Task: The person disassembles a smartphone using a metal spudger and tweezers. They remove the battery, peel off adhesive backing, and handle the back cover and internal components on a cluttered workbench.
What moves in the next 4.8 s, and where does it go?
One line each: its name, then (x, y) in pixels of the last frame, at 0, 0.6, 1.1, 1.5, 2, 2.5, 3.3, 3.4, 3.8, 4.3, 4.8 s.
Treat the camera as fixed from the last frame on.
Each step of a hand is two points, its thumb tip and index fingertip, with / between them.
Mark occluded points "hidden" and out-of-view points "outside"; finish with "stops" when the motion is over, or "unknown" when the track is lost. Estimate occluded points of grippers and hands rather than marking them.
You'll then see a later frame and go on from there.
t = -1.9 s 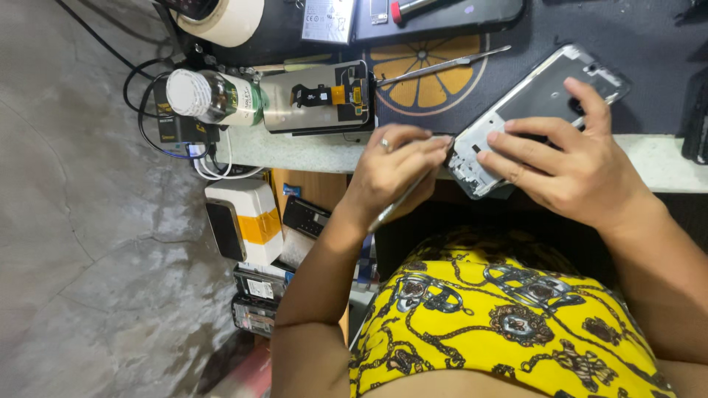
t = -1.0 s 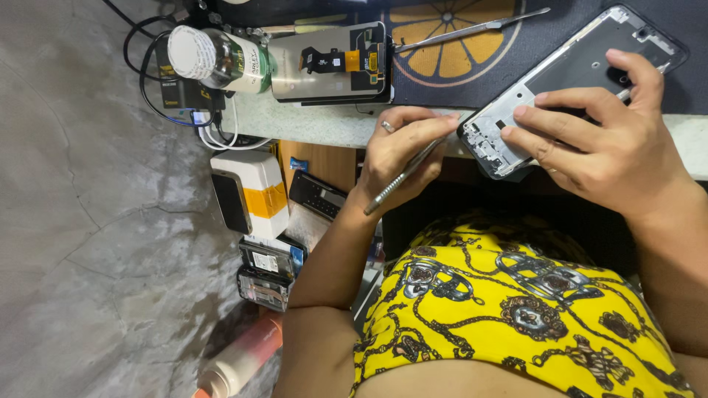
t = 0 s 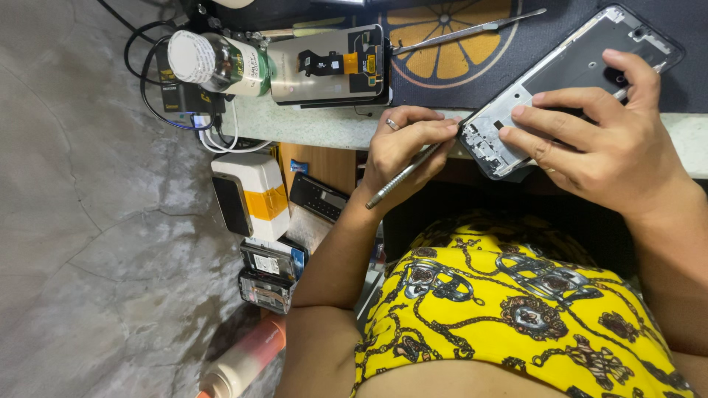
black and silver smartphone frame: (569, 93) (570, 93) (573, 93) (570, 97) (571, 95) (562, 90) (576, 80) (576, 75) (586, 93) (578, 99) (570, 103)
silver metal precision knife: (415, 163) (420, 161) (425, 158) (434, 158) (437, 160) (404, 167) (402, 134) (402, 124) (428, 128) (436, 127) (436, 122)
left hand: (449, 142)/(450, 127) (451, 147)/(458, 127) (460, 140)/(462, 123) (469, 136)/(472, 124) (473, 138)/(474, 128) (444, 149)/(445, 134) (448, 127)/(445, 118) (452, 124)/(444, 113) (477, 137)/(472, 130) (482, 140)/(481, 134) (483, 121)/(486, 115)
right hand: (538, 148)/(507, 132) (540, 151)/(508, 134) (539, 149)/(509, 133) (530, 147)/(506, 133) (534, 146)/(511, 131) (537, 148)/(507, 132) (518, 189)/(534, 134) (514, 177)/(539, 131) (553, 185)/(583, 139) (549, 193)/(576, 143) (538, 190)/(566, 145)

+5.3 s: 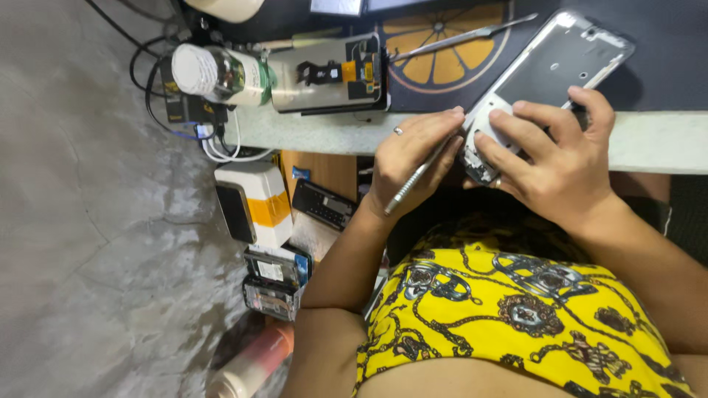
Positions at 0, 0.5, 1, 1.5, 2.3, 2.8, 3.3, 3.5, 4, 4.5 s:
silver metal precision knife: (427, 165) (431, 175) (432, 174) (442, 176) (449, 164) (455, 158) (455, 159) (433, 180) (434, 174) (444, 163)
left hand: (458, 138)/(456, 121) (455, 149)/(457, 136) (455, 148)/(460, 134) (459, 155)/(470, 129) (465, 150)/(471, 121) (471, 141)/(479, 109) (470, 143)/(480, 111) (447, 167)/(455, 140) (449, 161)/(457, 133) (464, 149)/(473, 122)

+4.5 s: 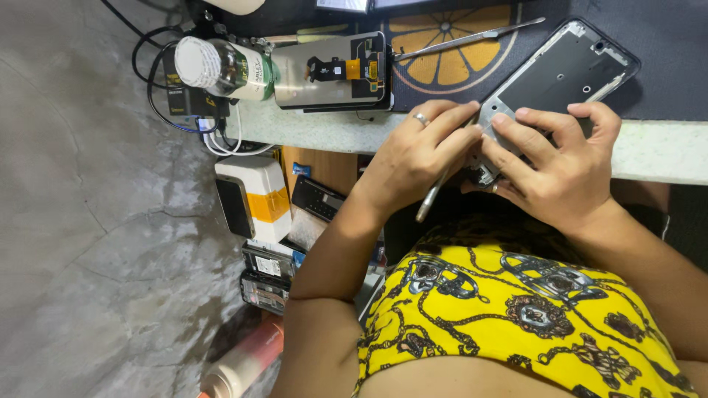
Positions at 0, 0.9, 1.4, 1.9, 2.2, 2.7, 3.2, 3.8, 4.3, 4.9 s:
black and silver smartphone frame: (547, 103) (547, 103) (554, 103) (563, 127) (563, 131) (559, 135) (550, 118) stops
silver metal precision knife: (449, 164) (460, 178) (428, 139) (437, 111) (436, 114) (446, 95) (456, 143) (466, 150) (476, 156) (466, 162)
left hand: (470, 151)/(479, 124) (478, 142)/(471, 127) (469, 128)/(464, 110) (488, 122)/(488, 111) (486, 139)/(487, 127) (500, 96)/(500, 85) (496, 121)/(497, 102) (494, 122)/(501, 108) (499, 129)/(511, 103) (490, 137)/(498, 113)
right hand: (492, 181)/(492, 143) (498, 169)/(490, 137) (512, 177)/(522, 151) (545, 182)/(565, 172) (550, 186)/(571, 175) (549, 187)/(560, 176) (506, 178)/(499, 158) (506, 177)/(496, 153) stops

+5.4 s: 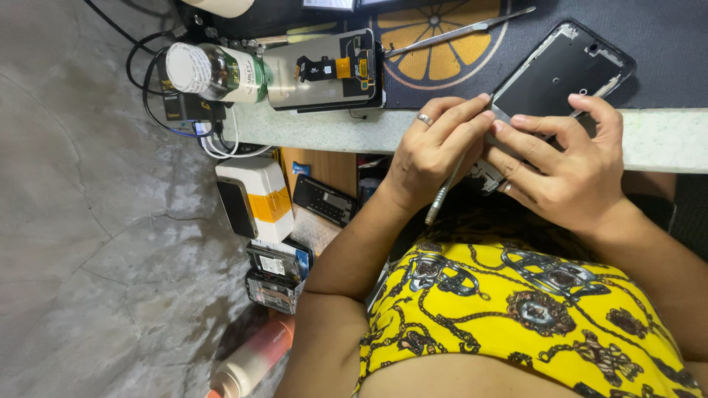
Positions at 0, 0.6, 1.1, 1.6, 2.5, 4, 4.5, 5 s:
silver metal precision knife: (457, 165) (460, 162) (445, 174) (443, 163) (448, 162) (476, 133) (486, 127) (485, 127)
left hand: (484, 135)/(490, 108) (486, 135)/(495, 110) (466, 148)/(473, 123) (475, 136)/(475, 119) (479, 137)/(482, 112) (499, 114)/(508, 83) (507, 106)/(520, 72) (506, 103)/(522, 70)

